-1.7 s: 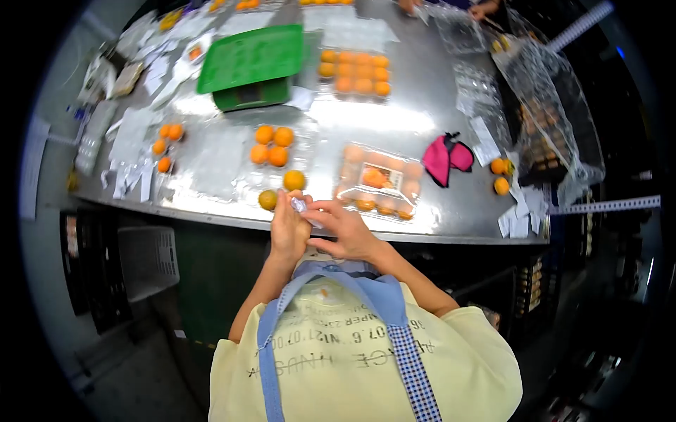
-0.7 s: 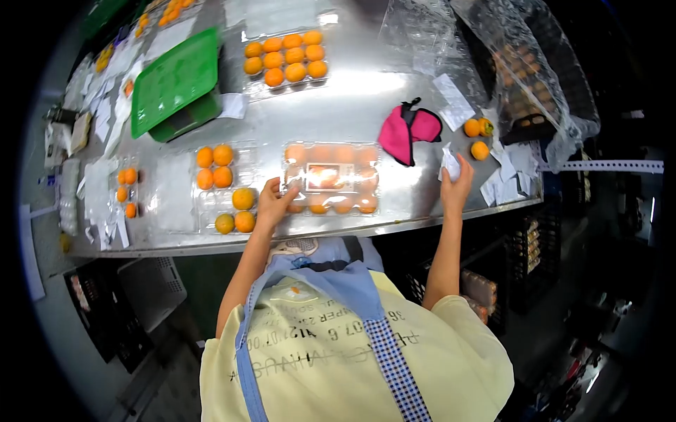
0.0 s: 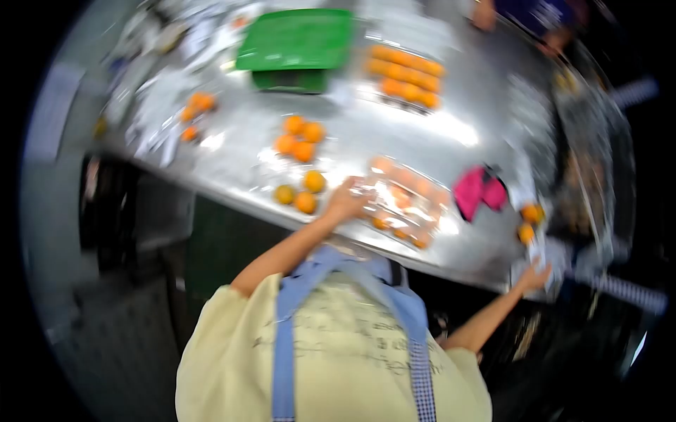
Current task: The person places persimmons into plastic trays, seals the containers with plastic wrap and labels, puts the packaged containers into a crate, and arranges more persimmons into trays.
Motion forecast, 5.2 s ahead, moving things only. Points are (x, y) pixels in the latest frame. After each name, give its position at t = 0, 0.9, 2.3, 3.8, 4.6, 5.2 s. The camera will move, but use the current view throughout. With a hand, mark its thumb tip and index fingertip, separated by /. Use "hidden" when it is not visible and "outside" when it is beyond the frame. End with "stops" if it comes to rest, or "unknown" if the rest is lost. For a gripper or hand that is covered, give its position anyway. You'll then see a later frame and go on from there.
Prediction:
closed clear clamshell of orange fruit with picture label: (404, 203) (384, 192) stops
long white strip of barcode labels: (201, 60) (201, 60) (159, 65) (211, 95) (223, 119) (231, 100)
left hand: (374, 199)/(354, 181) (176, 139)/(170, 134) (117, 47)/(122, 41) (174, 111)/(179, 103) (184, 148)/(197, 139) (194, 119)/(203, 118)
right hand: (538, 256)/(549, 263) (373, 163)/(372, 156) (315, 130)/(312, 128) (201, 117)/(208, 101) (195, 108)/(198, 103) (189, 108)/(183, 102)

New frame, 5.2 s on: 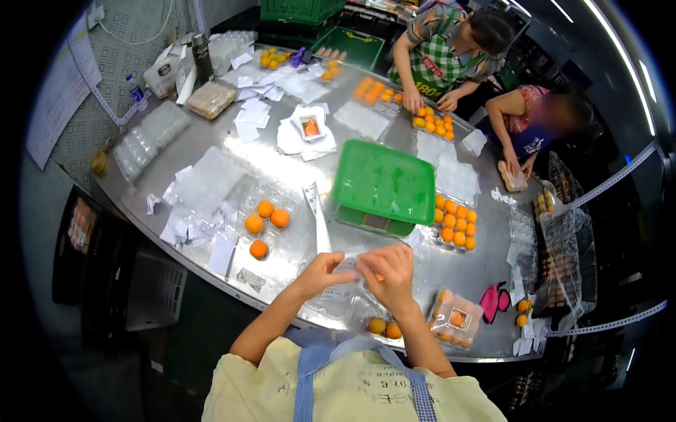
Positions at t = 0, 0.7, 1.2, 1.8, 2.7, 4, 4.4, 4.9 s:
long white strip of barcode labels: (321, 230) (323, 234) (321, 236) (324, 238) (301, 223) (191, 159) (210, 133) (210, 133)
small white barcode label: hidden hidden hidden hidden (379, 274) (386, 271) (395, 307) (432, 328)
left hand: (352, 272)/(355, 270) (347, 252)/(351, 267) (348, 253)/(353, 268) (346, 254)/(354, 267) (322, 230)/(334, 235) (180, 173)/(181, 174) (386, 303)/(384, 299) (427, 325)/(425, 325)
right hand: (363, 265)/(366, 260) (364, 276)/(361, 271) (360, 274)/(363, 269) (356, 277)/(359, 272) (369, 281)/(375, 280) (389, 275)/(392, 271) (399, 304)/(404, 290) (438, 334)/(435, 331)

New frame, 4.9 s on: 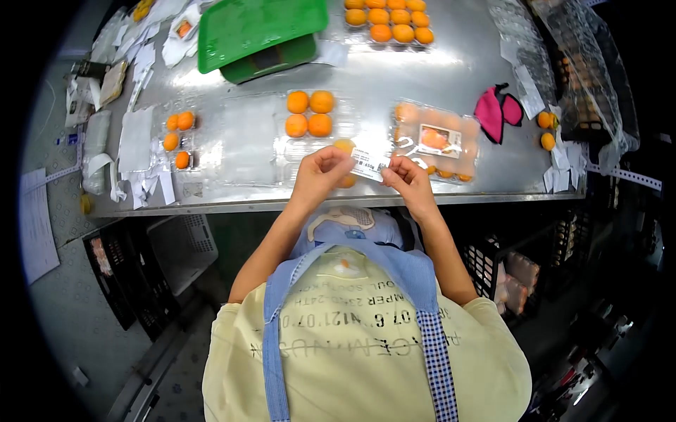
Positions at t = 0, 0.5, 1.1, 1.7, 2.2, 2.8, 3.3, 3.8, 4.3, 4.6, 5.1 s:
closed clear clamshell of orange fruit with picture label: (435, 141) (435, 141) (435, 141) (435, 141) (435, 141) (438, 146) (319, 185) (178, 293) (118, 305) (94, 296) (109, 251)
small white barcode label: (369, 165) (445, 175) (459, 168) (458, 168) (457, 168) (461, 168) (354, 235) (197, 312) (130, 321) hidden hidden
left hand: (351, 163)/(351, 164) (433, 176)/(426, 176) (451, 168)/(442, 172) (448, 167)/(439, 170) (448, 167)/(438, 168) (415, 158)/(388, 142) (302, 260)/(286, 219) (185, 319)/(183, 305) (123, 319)/(123, 316) (101, 308)/(99, 309) (108, 257)/(104, 255)
right hand: (384, 172)/(382, 168) (457, 177)/(456, 179) (468, 169)/(470, 173) (469, 168)/(472, 173) (466, 171)/(470, 170) (472, 161)/(465, 155) (374, 221)/(353, 200) (194, 311)/(190, 289) (129, 288)/(132, 282) (111, 265)/(112, 262) (119, 258)/(120, 255)

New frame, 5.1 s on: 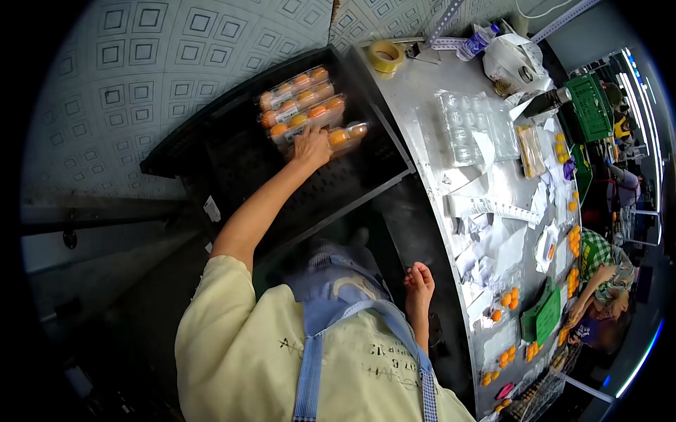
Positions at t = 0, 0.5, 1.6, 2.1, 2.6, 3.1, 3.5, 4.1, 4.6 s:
left hand: (330, 152)/(325, 134) (323, 138)/(325, 120) (175, 224)/(145, 219) (175, 222)/(150, 206) (243, 160)/(237, 147) (467, 262)/(474, 252) (525, 321)/(530, 317) (508, 385)/(508, 386) (503, 380)/(504, 380)
right hand: (416, 268)/(416, 265) (411, 240)/(410, 236) (362, 235)/(360, 230) (395, 283)/(393, 279) (441, 352)/(440, 349) (461, 379)/(461, 376) (470, 393)/(470, 391) (514, 395)/(515, 395) (524, 380)/(528, 379)

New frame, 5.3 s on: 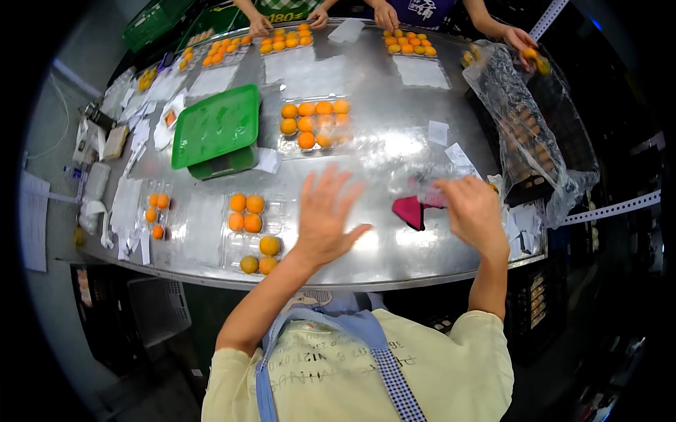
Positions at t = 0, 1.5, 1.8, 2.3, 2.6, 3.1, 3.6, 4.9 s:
long white strip of barcode labels: (132, 164) (132, 164) (132, 164) (132, 164) (132, 164) (152, 187) (171, 186) (152, 193)
empty clear plastic clamshell: (396, 169) (156, 272) (141, 300) (91, 285) (72, 278) (54, 240) (64, 209) (94, 197)
left hand: (365, 223)/(362, 186) (116, 291)/(115, 279) (127, 325)/(126, 313) (92, 317)/(97, 309) (67, 309)/(71, 302) (40, 253)/(45, 251) (56, 195)/(60, 200) (79, 190)/(77, 185)
right hand: (455, 197)/(444, 187) (211, 283)/(208, 267) (170, 296)/(169, 284) (115, 292)/(112, 282) (90, 272)/(87, 263) (93, 229)/(91, 219) (106, 206)/(111, 194) (104, 221)/(108, 212)

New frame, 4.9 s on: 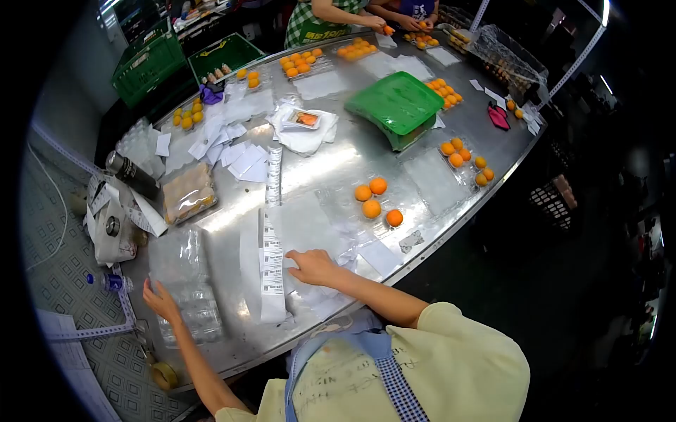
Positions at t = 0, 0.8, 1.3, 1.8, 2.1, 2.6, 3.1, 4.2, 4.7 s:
long white strip of barcode labels: (272, 237) (238, 211) stops
open clear clamshell with eleven orange fruits: (445, 94) (445, 94) (445, 94) (445, 94) (445, 94) (445, 94) (445, 94) (491, 128) (497, 123)
left hand: (156, 282)/(145, 279) (444, 241)/(440, 233) (481, 196)/(479, 193) (478, 167)/(477, 166) (483, 167)/(481, 168) (483, 191)/(477, 193) (473, 174)/(468, 174) (491, 138)/(485, 131) (489, 149)/(481, 138)
right hand: (291, 270)/(289, 254) (485, 267)/(482, 260) (505, 214)/(502, 208) (501, 173)/(496, 170) (499, 156)/(494, 153) (489, 154)/(483, 153) (469, 109)/(465, 111) (503, 141)/(504, 143) (510, 133)/(508, 128)

